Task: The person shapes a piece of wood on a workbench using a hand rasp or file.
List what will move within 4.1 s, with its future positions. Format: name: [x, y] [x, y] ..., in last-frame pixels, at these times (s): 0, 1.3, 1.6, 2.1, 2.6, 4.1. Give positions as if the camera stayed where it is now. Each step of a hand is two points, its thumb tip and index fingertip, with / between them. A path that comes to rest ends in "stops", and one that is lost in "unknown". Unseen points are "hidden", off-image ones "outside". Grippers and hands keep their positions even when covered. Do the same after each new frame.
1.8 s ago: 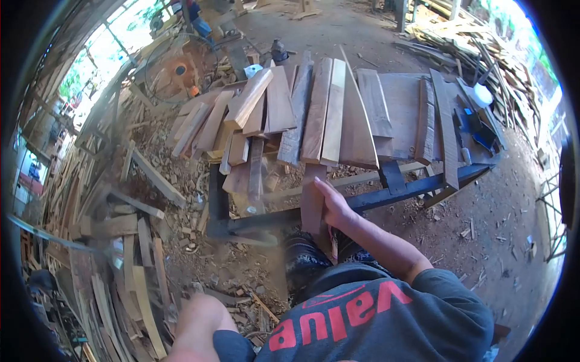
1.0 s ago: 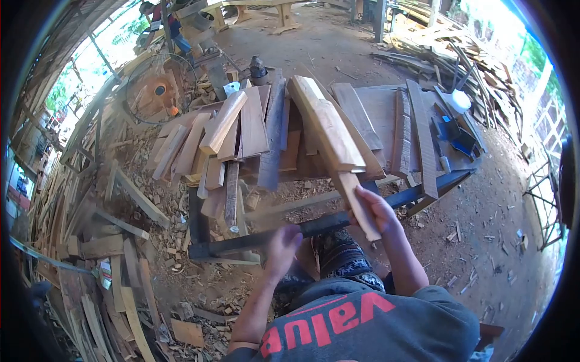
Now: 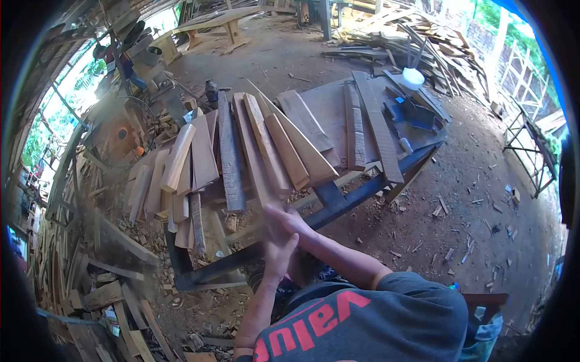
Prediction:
long reddish-brown plank: [255, 163] [277, 161] [275, 162] [275, 158] stops
rough grey tapered plank: [230, 152] [230, 152] [230, 155] [271, 158] [332, 136] [352, 157]
wide thin brown board: [203, 154] [203, 154] [203, 154] [203, 154] [202, 151] [253, 150]
short light-brown wood block: [185, 175] [185, 175] [185, 175] [185, 175] hidden [223, 168]
left hand: [292, 235]/[279, 221] [250, 219]/[248, 217] [241, 197]/[234, 198] [287, 218]/[280, 209] [212, 186]/[196, 162] [260, 193]/[249, 171]
right hand: [269, 206]/[267, 211] [285, 195]/[285, 195] [287, 203]/[295, 189] [281, 189]/[279, 181] [341, 154]/[341, 142] [261, 150]/[243, 163]

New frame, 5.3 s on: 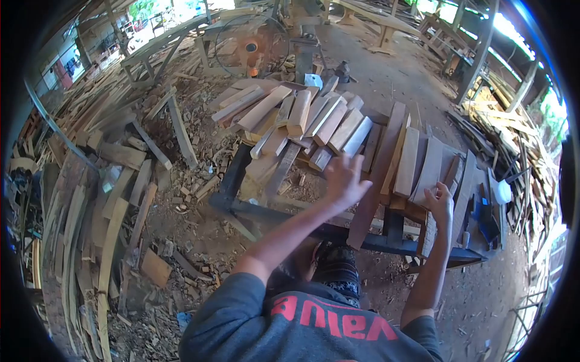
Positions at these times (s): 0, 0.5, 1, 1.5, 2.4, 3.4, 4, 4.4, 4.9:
long yellowish wood strip: [284, 168] [292, 150] [314, 154] [358, 136] [344, 228] [282, 177] [299, 195] [302, 198] [303, 198]
thin metal hand file with pale handle: hidden hidden hidden hidden hidden [489, 205] [340, 201] [299, 211] [302, 211]
left hand: [368, 182]/[359, 157] [295, 174]/[292, 149] [305, 183]/[310, 162] [333, 204]/[332, 184] [273, 224]/[281, 206] [260, 230]/[245, 206] [290, 214]/[274, 190] [302, 215]/[283, 197] [300, 216]/[283, 200]
right hand: [428, 191]/[439, 183] [384, 198]/[387, 190] [338, 196]/[335, 193] [331, 162]/[330, 164] [462, 227]/[471, 212] [475, 227]/[473, 230] [341, 240]/[344, 236] [315, 248]/[321, 247] [320, 246]/[327, 249]

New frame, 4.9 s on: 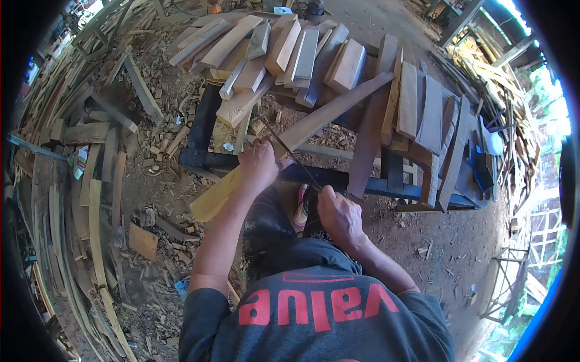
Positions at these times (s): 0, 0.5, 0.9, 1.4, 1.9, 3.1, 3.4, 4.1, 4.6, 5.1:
long yellowish wood strip: [290, 140] [296, 139] [303, 140] [318, 140] [297, 139] [299, 143] [296, 132] stops
thin metal hand file with pale handle: [293, 157] [300, 165] [310, 163] [325, 153] [298, 154] [297, 154] [304, 151] [300, 147] [310, 158] [303, 147]
left hand: [288, 162]/[265, 145] [290, 162]/[265, 148] [299, 165]/[274, 151] [317, 162]/[296, 149] [278, 139]/[271, 152] [280, 140]/[273, 155] [278, 127]/[270, 145] [273, 123]/[267, 147] stops
right hand: [319, 199]/[327, 201] [320, 195]/[326, 193] [334, 192]/[339, 188] [355, 183]/[360, 182] [324, 191]/[326, 185] [321, 186]/[323, 182] [328, 185]/[330, 179] [322, 184]/[324, 179] [329, 189]/[332, 185] [320, 180]/[324, 174]

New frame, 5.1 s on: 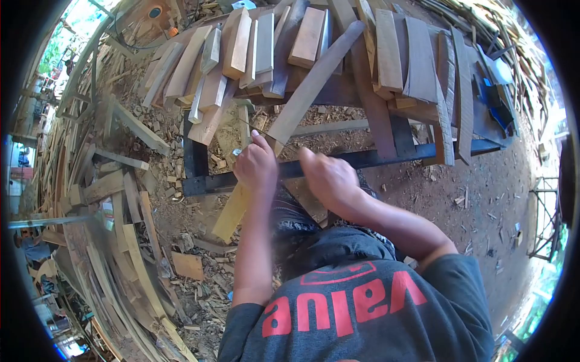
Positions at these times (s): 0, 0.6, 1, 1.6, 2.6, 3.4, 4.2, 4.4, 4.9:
thin metal hand file with pale handle: [285, 146] [295, 151] [301, 155] [281, 143] [301, 154] [287, 147] [280, 144] [287, 150] [305, 158]
left hand: [254, 132]/[258, 157] [256, 132]/[258, 157] [256, 132]/[259, 157] [257, 132]/[260, 158] [256, 134]/[261, 159] [255, 133]/[261, 159] [256, 136]/[263, 158] [255, 136]/[262, 159] [269, 129]/[264, 157]
right hand: [315, 174]/[317, 166] [318, 173]/[319, 166] [328, 180]/[329, 173] [310, 168]/[313, 164] [326, 180]/[328, 176] [317, 174]/[320, 169] [310, 169]/[311, 164] [305, 169]/[309, 156] [400, 216]/[401, 207]

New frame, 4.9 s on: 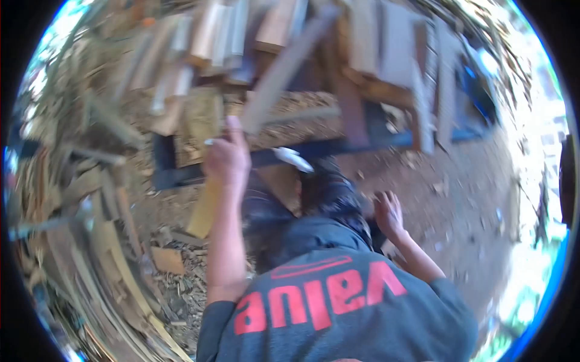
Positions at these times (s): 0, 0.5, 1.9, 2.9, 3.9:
long yellowish wood strip: [254, 118] [254, 114] [255, 113] [304, 78] [247, 123]
thin metal hand file with pale handle: [270, 147] [270, 147] [270, 147] hidden [249, 136]
left hand: [232, 117]/[230, 147] [238, 116]/[231, 137] [233, 117]/[230, 139] [355, 97]/[334, 106] [220, 123]/[228, 148]
right hand: [375, 204]/[376, 195] [375, 240]/[384, 223] [395, 230]/[403, 225] [235, 178]/[225, 154] [277, 160]/[283, 152]

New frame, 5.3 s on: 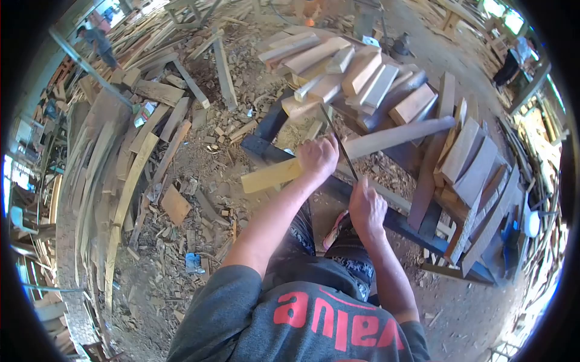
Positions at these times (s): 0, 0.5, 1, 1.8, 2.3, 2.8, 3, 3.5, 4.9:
thin metal hand file with pale handle: [343, 150] [343, 158] [345, 159] [348, 164] [352, 173] [343, 153] [350, 171] [348, 165] [347, 174]
right hand: [357, 188]/[361, 191] [356, 198]/[359, 199] [356, 200]/[359, 198] [359, 203]/[362, 198] [361, 211]/[364, 204] [356, 195]/[358, 187] [362, 210]/[364, 202] [356, 201]/[361, 197] [354, 206]/[361, 203]

